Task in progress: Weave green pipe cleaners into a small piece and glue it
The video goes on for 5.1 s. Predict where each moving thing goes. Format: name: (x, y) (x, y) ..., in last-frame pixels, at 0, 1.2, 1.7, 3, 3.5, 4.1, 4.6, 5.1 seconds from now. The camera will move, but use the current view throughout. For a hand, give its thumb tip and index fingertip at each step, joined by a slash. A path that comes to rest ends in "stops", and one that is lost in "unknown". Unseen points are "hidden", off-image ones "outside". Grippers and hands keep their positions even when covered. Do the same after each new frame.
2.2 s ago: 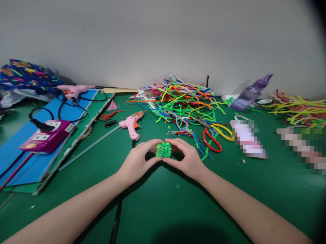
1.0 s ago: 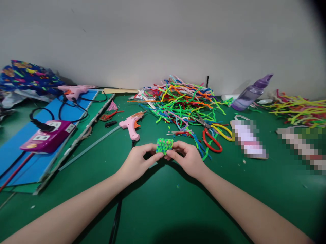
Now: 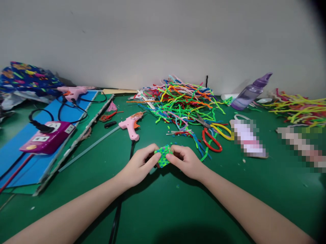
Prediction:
green woven pipe cleaner piece: (164, 156) (162, 157) (162, 152) (167, 143) (166, 147) stops
left hand: (161, 154)/(159, 160) (162, 154)/(162, 154) (159, 153)/(159, 142) (150, 144)/(151, 141) (128, 130)/(122, 136) (137, 132)/(129, 141) (134, 131)/(132, 136) (130, 129)/(134, 131)
right hand: (165, 156)/(173, 163) (161, 165)/(161, 150) (169, 161)/(164, 145) (170, 149)/(170, 137) (169, 153)/(169, 140) (170, 153)/(169, 140) (171, 152)/(170, 139) (172, 151)/(170, 138)

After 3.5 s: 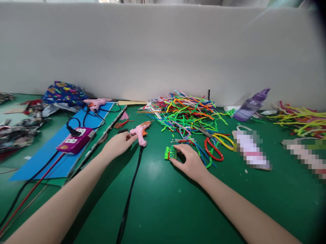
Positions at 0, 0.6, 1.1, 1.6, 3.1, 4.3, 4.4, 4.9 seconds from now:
green woven pipe cleaner piece: (170, 153) (170, 153) (171, 152) (172, 152) (181, 139) (166, 139) stops
pink hot glue gun with long glue stick: (140, 131) (142, 132) (142, 132) (143, 135) (152, 131) (138, 136) (136, 136) (141, 135)
left hand: (138, 136)/(132, 142) (145, 139)/(138, 146) (143, 137)/(141, 142) (140, 135)/(143, 137) (155, 140)/(155, 140) unknown
right hand: (173, 159)/(172, 147) (173, 158)/(172, 146) (174, 157)/(173, 146) (175, 157)/(174, 145) (184, 147)/(188, 135) (168, 144)/(167, 134) stops

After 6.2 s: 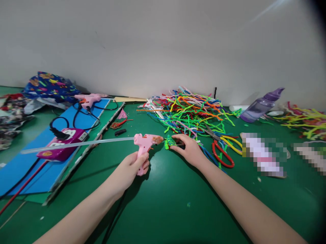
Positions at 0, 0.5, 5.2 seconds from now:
right hand: (172, 147)/(171, 138) (171, 147)/(171, 138) (106, 164)/(110, 150)

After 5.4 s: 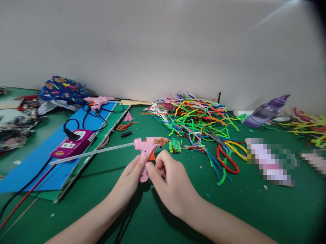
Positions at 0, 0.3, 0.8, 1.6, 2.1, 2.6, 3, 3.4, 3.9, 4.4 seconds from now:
pink hot glue gun with long glue stick: (148, 148) (148, 149) (161, 153) (165, 150) (164, 151) stops
left hand: (148, 155)/(154, 162) (148, 157)/(151, 173) (157, 166)/(157, 178) (144, 154)/(146, 151) (138, 155)/(148, 152) (138, 157)/(146, 153) (139, 160)/(145, 155) (138, 158)/(144, 155) (144, 158)/(147, 148) (143, 158)/(145, 155)
right hand: (151, 165)/(158, 173) (154, 160)/(153, 154) (159, 159)/(157, 164) (165, 155)/(160, 158) (163, 156)/(159, 162) (161, 158)/(157, 164) (160, 159)/(157, 164) (160, 160)/(156, 166) (163, 157)/(158, 162) (161, 158)/(158, 164)

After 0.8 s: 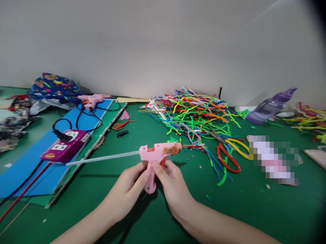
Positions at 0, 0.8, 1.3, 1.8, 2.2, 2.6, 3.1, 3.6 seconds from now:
left hand: (152, 169)/(152, 181) (138, 156)/(141, 152) (132, 157)/(143, 153) (132, 159)/(140, 154) (133, 162)/(139, 156) (132, 160)/(138, 156) (139, 160)/(141, 149) (138, 160)/(139, 157)
right hand: (154, 162)/(152, 166) (160, 157)/(156, 159) (159, 158)/(155, 164) (157, 160)/(153, 166) (156, 161)/(153, 166) (155, 163)/(152, 167) (159, 159)/(154, 163) (156, 160)/(154, 165)

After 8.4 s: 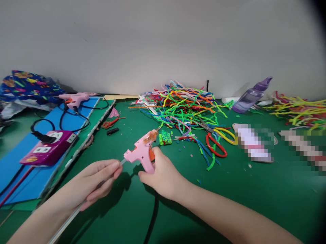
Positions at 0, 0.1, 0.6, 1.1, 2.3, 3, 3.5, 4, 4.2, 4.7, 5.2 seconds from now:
pink hot glue gun with long glue stick: (141, 150) (140, 150) (139, 153) (140, 156) (149, 155) stops
left hand: (122, 161)/(116, 181) (120, 162)/(114, 182) (121, 167)/(115, 188) (127, 168)/(121, 190) (138, 166)/(134, 185) (139, 165)/(134, 184) (138, 165)/(135, 183) stops
right hand: (143, 174)/(147, 160) (144, 173)/(145, 162) (144, 171)/(147, 161) (147, 171)/(151, 165) (154, 167)/(162, 163) (152, 170)/(159, 164) (152, 167)/(160, 167) (152, 166)/(159, 166) (153, 166)/(159, 167) (152, 164)/(161, 167) (152, 165)/(161, 169)

